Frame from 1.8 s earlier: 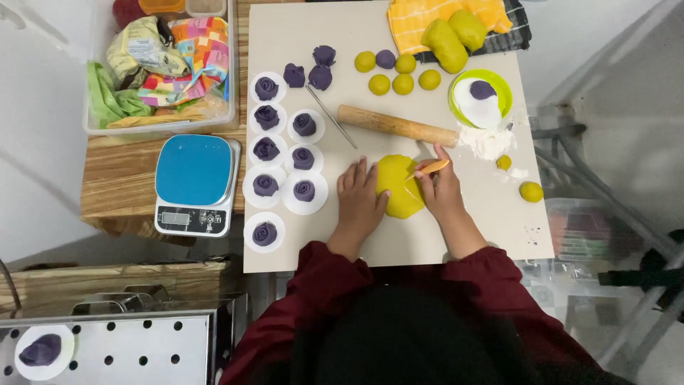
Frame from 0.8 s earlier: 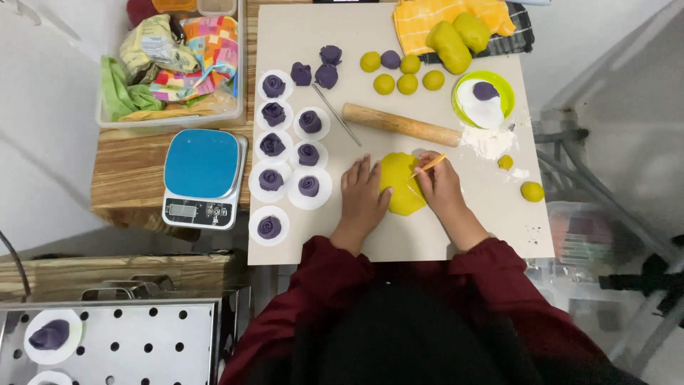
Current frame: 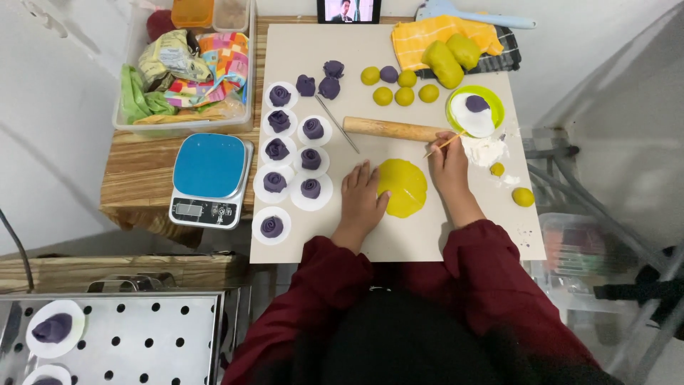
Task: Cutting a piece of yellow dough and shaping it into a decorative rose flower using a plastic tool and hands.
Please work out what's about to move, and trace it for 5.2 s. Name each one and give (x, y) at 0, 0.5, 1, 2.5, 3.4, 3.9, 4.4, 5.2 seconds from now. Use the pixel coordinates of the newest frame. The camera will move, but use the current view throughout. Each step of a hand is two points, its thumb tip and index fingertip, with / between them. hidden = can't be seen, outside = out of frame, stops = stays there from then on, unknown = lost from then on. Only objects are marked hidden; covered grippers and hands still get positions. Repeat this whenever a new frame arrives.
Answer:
orange plastic scraper: (444, 144) (437, 148) (410, 161) (405, 149) (478, 135) (483, 139) (485, 143) (474, 171)
left hand: (388, 190)/(377, 170) (385, 185)/(376, 166) (372, 176)/(372, 161) stops
right hand: (435, 144)/(440, 135) (426, 150)/(442, 129) (399, 164)/(399, 159) (399, 154)/(396, 152) (471, 140)/(470, 134) (480, 148)/(479, 143) (479, 150)/(478, 147) (465, 174)/(464, 167)

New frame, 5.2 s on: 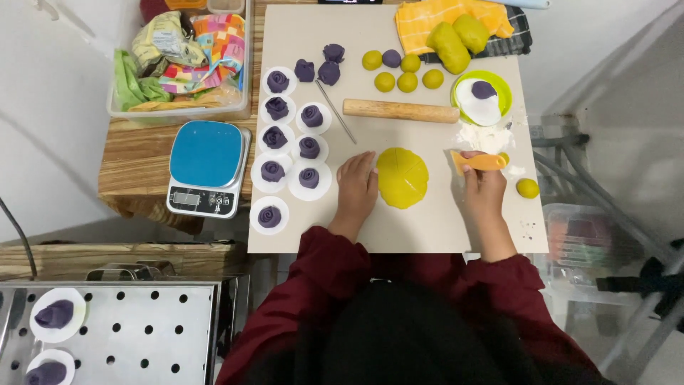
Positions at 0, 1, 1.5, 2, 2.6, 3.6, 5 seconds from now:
orange plastic scraper: (478, 161) (394, 163) (381, 163) (379, 161) (452, 192) (431, 185) (420, 187)
left hand: (374, 167)/(373, 153) (345, 159)/(348, 146) (338, 159)/(344, 145) (335, 159)/(340, 146) (355, 161)/(357, 148) (359, 159)/(362, 147) (360, 158)/(363, 147)
right hand: (469, 164)/(468, 157) (388, 170)/(386, 167) (375, 167)/(374, 166) (373, 166)/(370, 167) (434, 196)/(446, 183) (413, 189)/(424, 180) (403, 190)/(414, 184)

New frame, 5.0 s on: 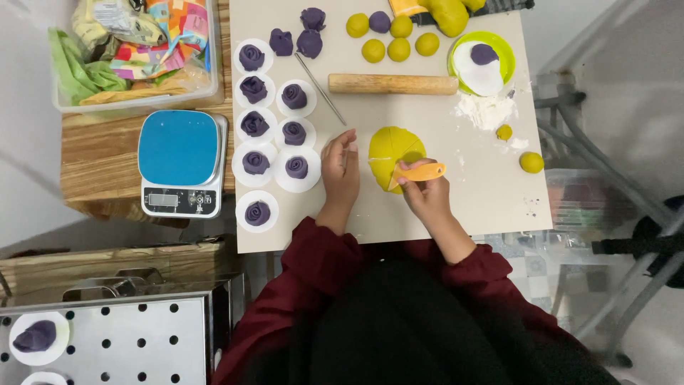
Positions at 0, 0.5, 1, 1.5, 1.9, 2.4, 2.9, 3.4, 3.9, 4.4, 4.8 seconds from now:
orange plastic scraper: (418, 172) (408, 167) (396, 189) (456, 136) (438, 115) (445, 116) stops
left hand: (351, 145)/(353, 132) (351, 147)/(354, 133) (352, 146)/(355, 133) (360, 150)/(361, 137) (385, 156)/(374, 135) (385, 156)/(375, 132) (380, 151)/(371, 129) (381, 151)/(374, 133) (376, 139)/(373, 134) (378, 139)/(375, 131) (379, 139)/(378, 139)
right hand: (400, 177)/(411, 169) (394, 173)/(403, 166) (386, 196)/(393, 188) (463, 151)/(471, 127) (454, 130)/(442, 117) (379, 131)/(378, 131) (371, 128)/(378, 130) (377, 129)/(380, 131) (386, 131)/(381, 125) (387, 129)/(384, 131) (385, 138)/(384, 133)

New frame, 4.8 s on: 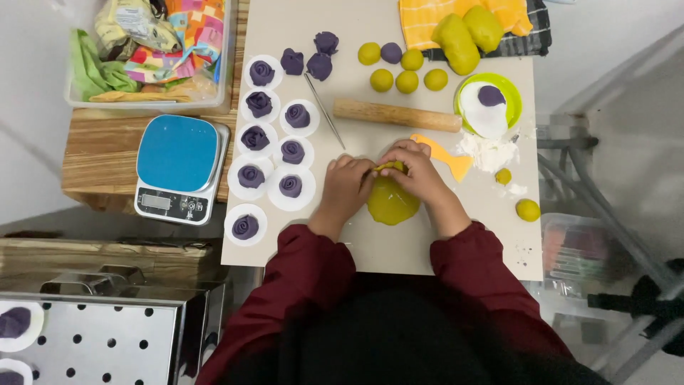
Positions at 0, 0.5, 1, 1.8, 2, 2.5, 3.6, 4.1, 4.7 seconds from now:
left hand: (374, 171)/(374, 171) (376, 179)/(375, 177) (384, 189)/(383, 179) (385, 192)/(381, 181) (384, 193)/(379, 178) (389, 191)/(383, 184) (384, 190)/(383, 186) (391, 186)/(388, 182) (391, 188)/(390, 183)
right hand: (381, 171)/(381, 165) (387, 169)/(385, 165) (385, 172)/(386, 167) (387, 176)/(389, 172) (388, 177)/(390, 174) (400, 178)/(399, 175) (399, 187)/(399, 187) (399, 187)/(400, 190) (399, 188)/(396, 185)

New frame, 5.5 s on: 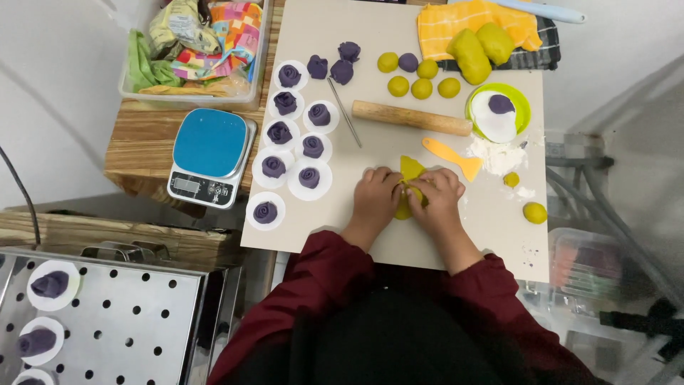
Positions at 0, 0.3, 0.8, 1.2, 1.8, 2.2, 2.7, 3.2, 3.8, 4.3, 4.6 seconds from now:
left hand: (399, 185)/(398, 180) (404, 184)/(401, 181) (407, 186)/(401, 182) (396, 191)/(397, 179) (391, 192)/(393, 180) (388, 193)/(391, 180) (387, 190)/(391, 173) (391, 191)/(394, 178) (396, 191)/(395, 178) (390, 194)/(395, 182) (390, 196)/(396, 184)

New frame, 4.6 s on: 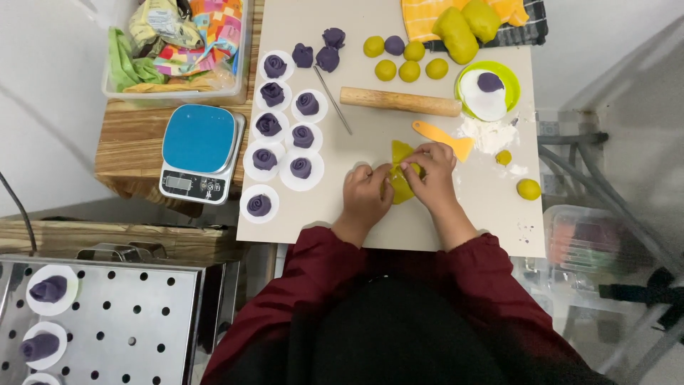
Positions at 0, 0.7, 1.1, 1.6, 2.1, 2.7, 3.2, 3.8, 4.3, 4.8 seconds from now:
left hand: (383, 179)/(388, 167) (386, 181)/(391, 169) (370, 172)/(375, 163) stops
right hand: (404, 162)/(406, 164) (406, 161)/(409, 164) (415, 163)/(416, 164) (416, 162)/(417, 164) (416, 161)/(417, 163) (421, 160)/(419, 162) (420, 159)/(417, 162) (412, 166)/(411, 167) (396, 198)/(401, 187) (390, 199)/(396, 194)

